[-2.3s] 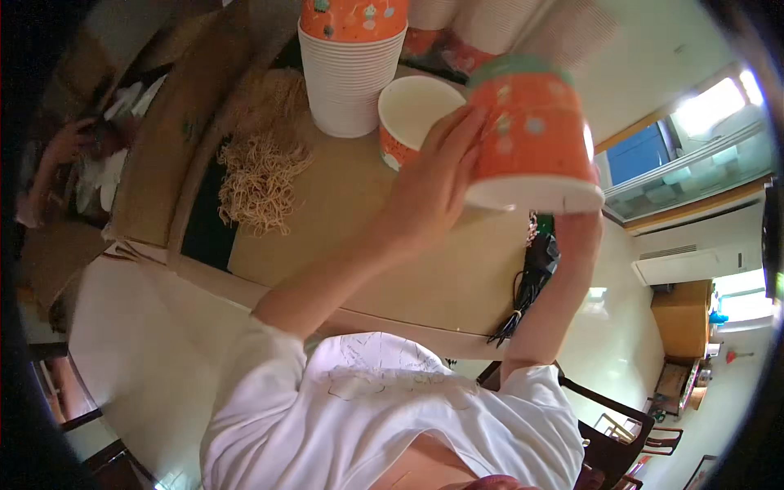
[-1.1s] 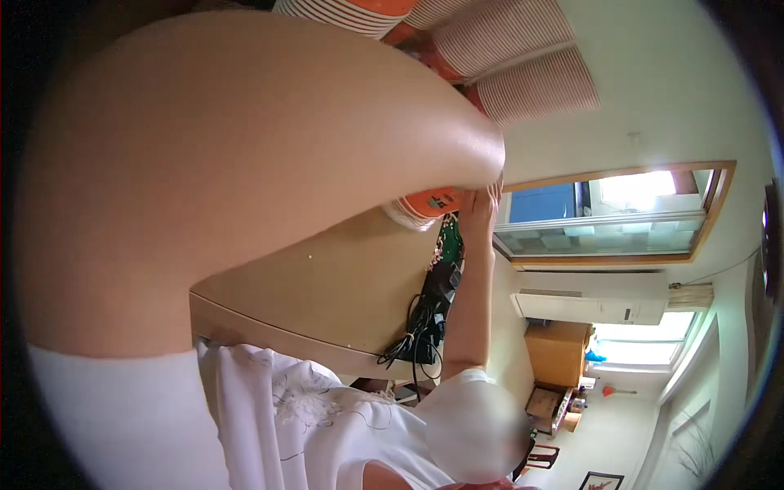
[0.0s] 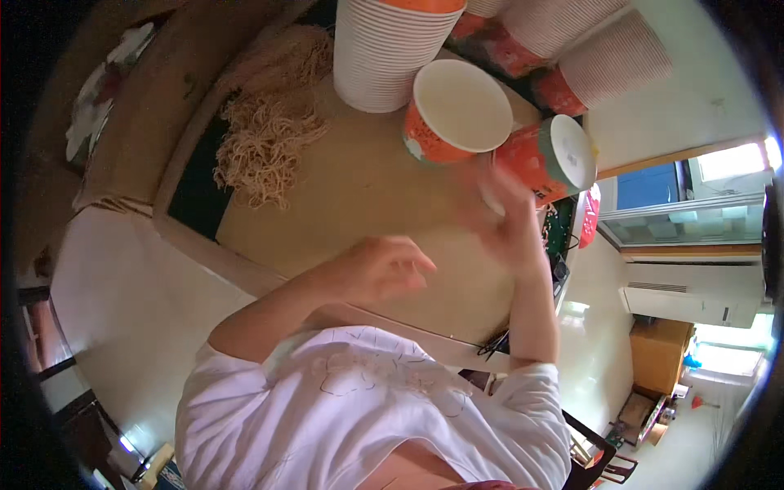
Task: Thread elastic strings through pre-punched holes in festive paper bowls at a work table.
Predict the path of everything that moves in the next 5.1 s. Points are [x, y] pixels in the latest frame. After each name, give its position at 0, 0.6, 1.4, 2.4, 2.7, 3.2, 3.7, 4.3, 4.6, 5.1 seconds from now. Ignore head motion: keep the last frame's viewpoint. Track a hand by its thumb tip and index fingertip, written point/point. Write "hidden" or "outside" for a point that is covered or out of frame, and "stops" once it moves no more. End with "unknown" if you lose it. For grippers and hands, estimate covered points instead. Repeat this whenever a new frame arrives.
orange paper bowl with green base: [457, 111] [457, 111] [464, 107] [411, 221] stops
left hand: [414, 289]/[423, 276] [303, 182]/[303, 175] [454, 152]/[460, 134] [405, 287]/[418, 280] [432, 333]/[445, 330] [378, 281]/[381, 277] [275, 199]/[274, 194] [255, 118]/[253, 115] [256, 162]/[252, 163] [183, 71]/[183, 64]
right hand: [472, 211]/[463, 190] [455, 282]/[457, 258] [463, 289]/[456, 262] [481, 309]/[479, 310] [504, 289]/[505, 288] [512, 256]/[513, 250] [448, 283]/[443, 270] [491, 270]/[499, 247] [521, 279]/[530, 258] [497, 273]/[497, 255]

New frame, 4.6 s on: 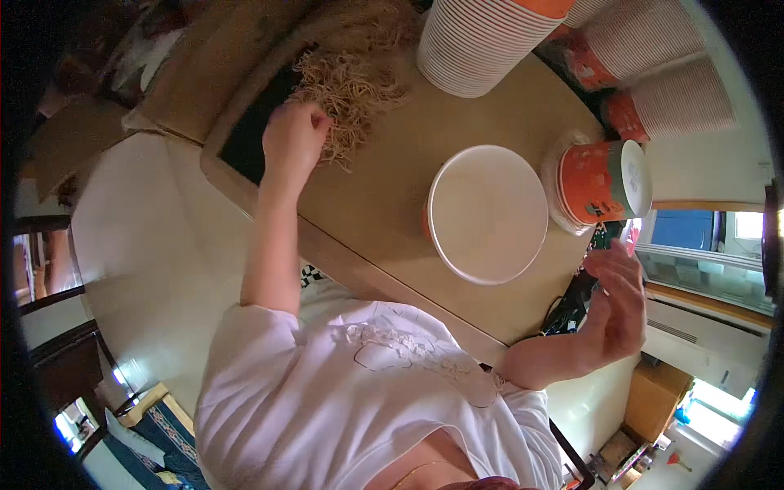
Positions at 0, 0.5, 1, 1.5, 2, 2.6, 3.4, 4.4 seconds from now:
orange paper bowl with green base: [486, 214] [486, 214] [486, 214] [486, 214] [486, 214] [486, 214] [478, 196] [488, 216]
tan elastic string: hidden [314, 63] [399, 178] [473, 292] [499, 293] [426, 258] [477, 295] [498, 270]
left hand: [328, 120]/[323, 120] [282, 7]/[281, 1] [281, 105]/[272, 89] [468, 302]/[465, 295] [492, 294]/[488, 289] [508, 273]/[514, 246] [492, 252]/[499, 230] [512, 243]/[507, 254]
right hand: [585, 289]/[598, 270] [559, 278]/[564, 261] [556, 283]/[576, 260] [452, 311]/[474, 285] [489, 295]/[503, 294] [522, 261]/[525, 256] [495, 250]/[501, 245] [442, 326]/[437, 306]

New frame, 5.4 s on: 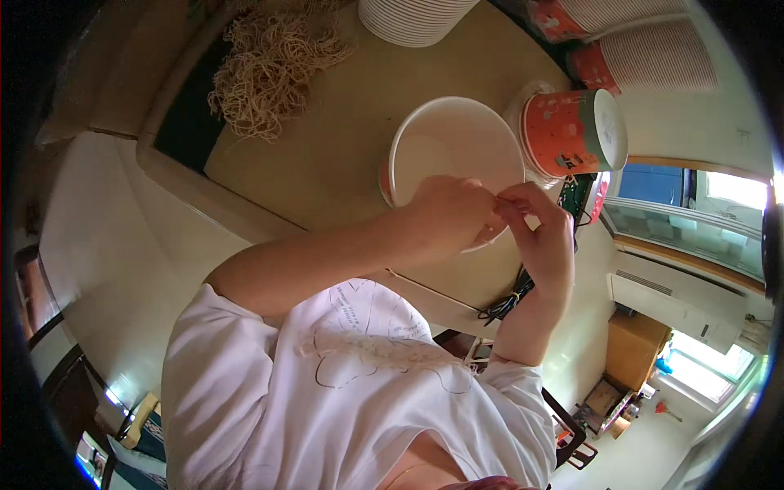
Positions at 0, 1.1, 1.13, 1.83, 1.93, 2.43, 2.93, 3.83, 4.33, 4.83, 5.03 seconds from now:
orange paper bowl with green base: [453, 165] [454, 150] [454, 150] [468, 147] [462, 145] [454, 145] [452, 152] [446, 142] [453, 151] stops
tan elastic string: [496, 198] [481, 213] [480, 213] [494, 208] [494, 200] [498, 196] [485, 211] [477, 191] [470, 193] stops
left hand: [491, 228]/[472, 223] [466, 225]/[459, 217] [466, 224]/[461, 218] [492, 196]/[482, 193] [499, 191]/[488, 197] [501, 186]/[497, 198] [488, 196]/[489, 199] [471, 184]/[467, 182] [466, 192]/[462, 187] [467, 193]/[463, 191] [467, 194]/[462, 194]
right hand: [504, 204]/[505, 199] [498, 198]/[494, 192] [498, 199]/[494, 192] [498, 203]/[501, 190] [501, 202]/[506, 189] [494, 203]/[504, 190] [490, 207]/[496, 204] [474, 202]/[486, 194] [467, 202]/[479, 192] [469, 206]/[483, 201] [467, 206]/[479, 202]

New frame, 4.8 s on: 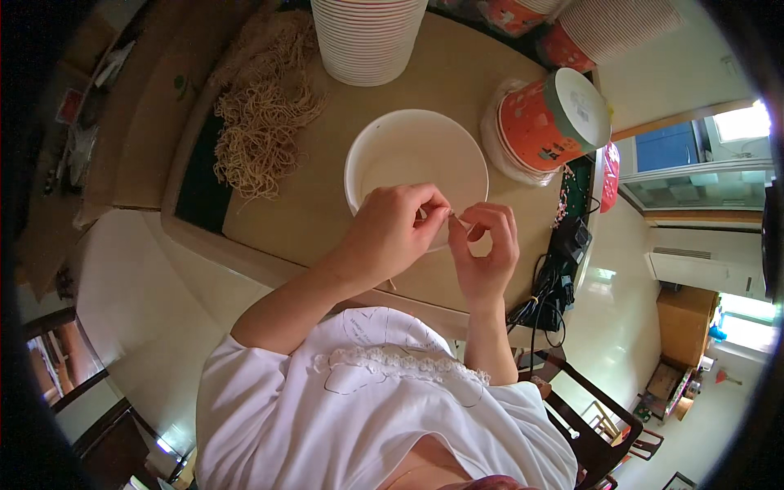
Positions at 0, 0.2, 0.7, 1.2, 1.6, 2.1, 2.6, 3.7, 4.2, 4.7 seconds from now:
tan elastic string: [452, 216] [450, 215] [447, 212] [448, 214] [451, 216] [448, 213] [445, 213] [447, 212] [439, 203] [440, 223]
left hand: [442, 212]/[440, 211] [442, 213]/[439, 213] [439, 209]/[439, 211] [439, 219]/[442, 211] [440, 220]/[442, 211] [438, 218]/[439, 214] [437, 214]/[436, 211] [435, 225]/[443, 218] [418, 214]/[432, 204] [433, 212]/[436, 205]
right hand: [451, 223]/[460, 216] [449, 223]/[457, 217] [450, 222]/[457, 218] [450, 221]/[456, 219] [448, 224]/[455, 219] [448, 222]/[455, 216] [453, 218]/[458, 212] [448, 219]/[445, 210] [454, 210]/[448, 203] [449, 238]/[447, 230]

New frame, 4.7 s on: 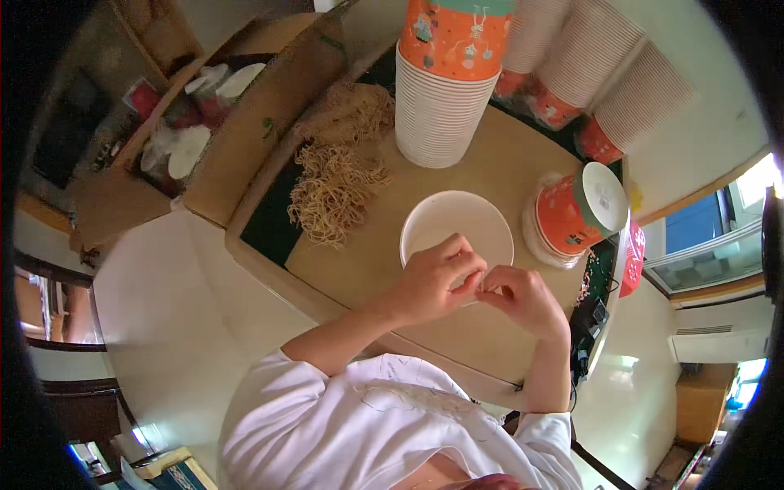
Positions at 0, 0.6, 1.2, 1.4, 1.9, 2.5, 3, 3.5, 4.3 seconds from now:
tan elastic string: [480, 287] [490, 250] [487, 266] [490, 260] [482, 273] [478, 270] [472, 269] [453, 265] [456, 272]
left hand: [477, 277]/[480, 271] [471, 292]/[471, 288] [478, 281]/[489, 277] [485, 284]/[483, 281] [482, 260]/[479, 269] [471, 255]/[472, 261] [466, 266]/[466, 266] [449, 253]/[457, 249] [449, 262]/[453, 258]
right hand: [485, 301]/[485, 294] [506, 256]/[504, 256] [498, 262]/[497, 260] [498, 262]/[493, 257] [487, 282]/[493, 275] [489, 281]/[494, 275] [473, 282]/[479, 278] [459, 275]/[466, 274] [464, 279]/[471, 278]

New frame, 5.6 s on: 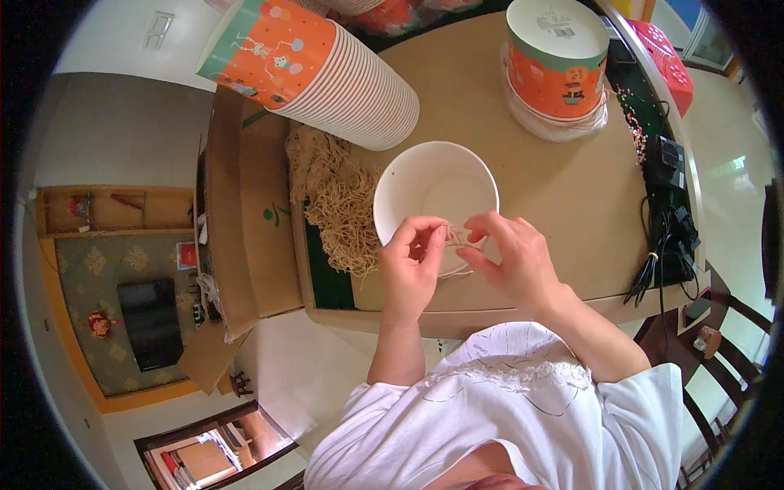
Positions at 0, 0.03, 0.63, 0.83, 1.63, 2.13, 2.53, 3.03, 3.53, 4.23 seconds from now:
orange paper bowl with green base: [436, 209] [436, 209] [455, 219] [461, 221] [474, 224] [472, 223] [468, 224] [471, 223] [469, 224] [476, 229]
tan elastic string: [457, 239] [457, 239] [471, 240] [481, 248] [491, 257] [490, 256] [488, 255] [492, 256] [469, 250] [472, 257]
left hand: [443, 230]/[443, 224] [441, 229]/[441, 223] [458, 237]/[457, 232] [468, 242]/[466, 238] [480, 253]/[481, 247] [480, 254]/[477, 234] [481, 260]/[487, 237] [476, 254]/[476, 244] [458, 248]/[458, 237] [463, 246]/[461, 245]
right hand: [469, 246]/[476, 230] [469, 248]/[476, 230] [491, 253]/[488, 231] [500, 255]/[500, 242] [511, 263]/[508, 253] [511, 264]/[507, 249] [506, 262]/[508, 247] [499, 261]/[499, 242] [485, 253]/[491, 246] [486, 263]/[493, 255]

